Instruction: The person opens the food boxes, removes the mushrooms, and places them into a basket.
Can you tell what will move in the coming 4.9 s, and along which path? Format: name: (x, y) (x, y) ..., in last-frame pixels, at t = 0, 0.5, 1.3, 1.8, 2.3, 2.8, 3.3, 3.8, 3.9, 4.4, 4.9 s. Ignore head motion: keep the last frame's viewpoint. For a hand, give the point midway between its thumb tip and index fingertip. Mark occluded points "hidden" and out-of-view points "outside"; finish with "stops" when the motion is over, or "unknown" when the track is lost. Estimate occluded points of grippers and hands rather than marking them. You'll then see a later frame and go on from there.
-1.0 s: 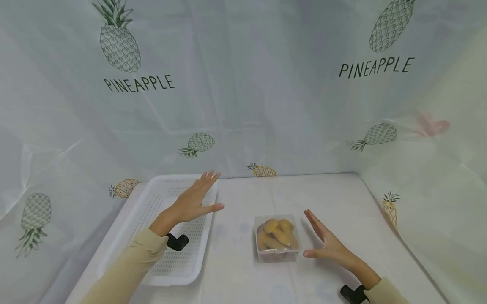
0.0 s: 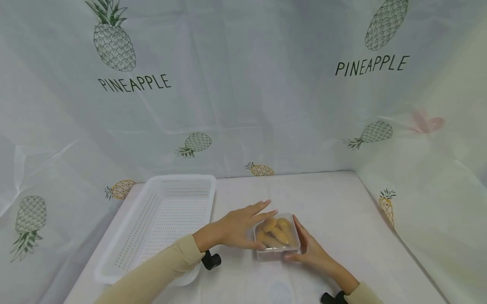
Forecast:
clear hinged box lid: (277, 232) (279, 232) (278, 232) (278, 232) (278, 232) (278, 231) (279, 228) (277, 219) (275, 212) (274, 202) (272, 199)
left hand: (272, 233) (285, 245) (287, 246) (286, 247) (287, 247) (287, 246) (288, 240) (285, 222) (283, 216) (277, 198) (271, 189)

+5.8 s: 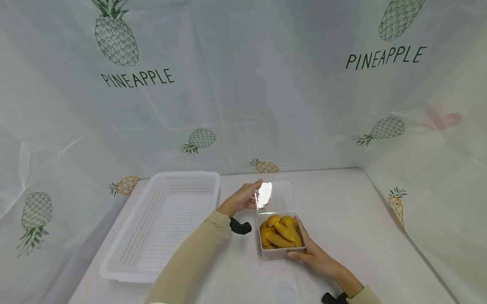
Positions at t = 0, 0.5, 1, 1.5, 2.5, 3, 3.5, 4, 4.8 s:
left hand: (263, 186) (260, 191) (259, 197) (259, 201) (251, 184) (255, 174) (271, 199) (285, 225) (288, 236)

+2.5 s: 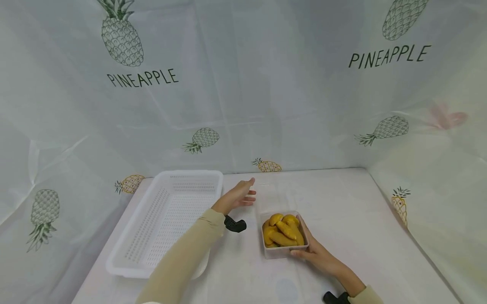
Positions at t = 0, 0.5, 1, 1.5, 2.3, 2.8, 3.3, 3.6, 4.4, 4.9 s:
yellow mushroom: (284, 227) (284, 227) (284, 227) (284, 227) (286, 227) (287, 226) (280, 211) (264, 200) (205, 188) (195, 196)
left hand: (254, 183) (258, 173) (274, 198) (287, 223) (291, 235) (292, 231) (285, 216) (270, 205) (210, 188) (198, 194)

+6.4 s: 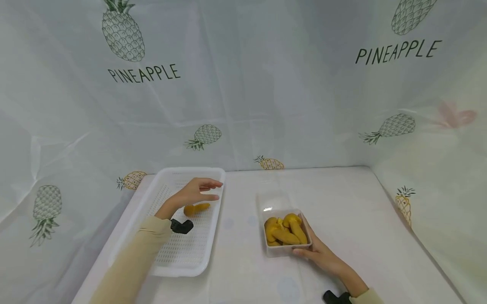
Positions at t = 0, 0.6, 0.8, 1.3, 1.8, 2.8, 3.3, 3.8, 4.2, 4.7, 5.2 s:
yellow mushroom: (282, 235) (282, 235) (282, 235) (283, 236) (283, 236) (274, 212) (247, 192) (213, 184) (200, 187) (195, 195) (195, 196)
left hand: (220, 194) (270, 221) (280, 230) (286, 244) (290, 245) (281, 219) (252, 197) (218, 187) (203, 190) (197, 196) (197, 199)

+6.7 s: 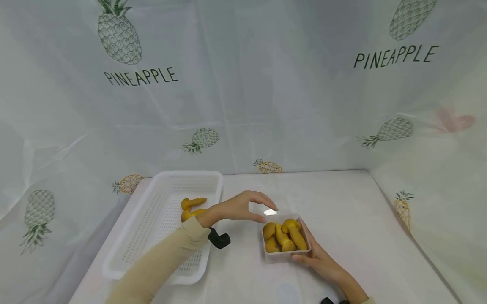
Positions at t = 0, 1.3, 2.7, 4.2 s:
yellow mushroom: (295, 233) (297, 235) (297, 236) (207, 194)
left hand: (272, 218) (303, 245) (304, 242) (210, 196)

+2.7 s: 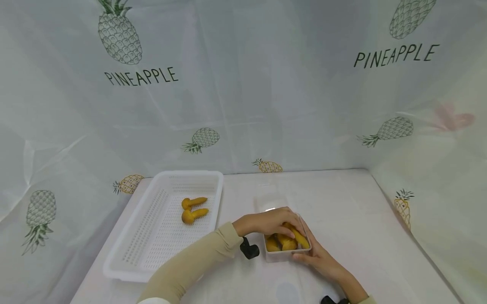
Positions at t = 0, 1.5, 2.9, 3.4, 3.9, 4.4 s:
yellow mushroom: (298, 235) (208, 194) (195, 235) stops
left hand: (304, 241) (211, 196) (192, 230) (198, 218) (227, 205) (267, 220)

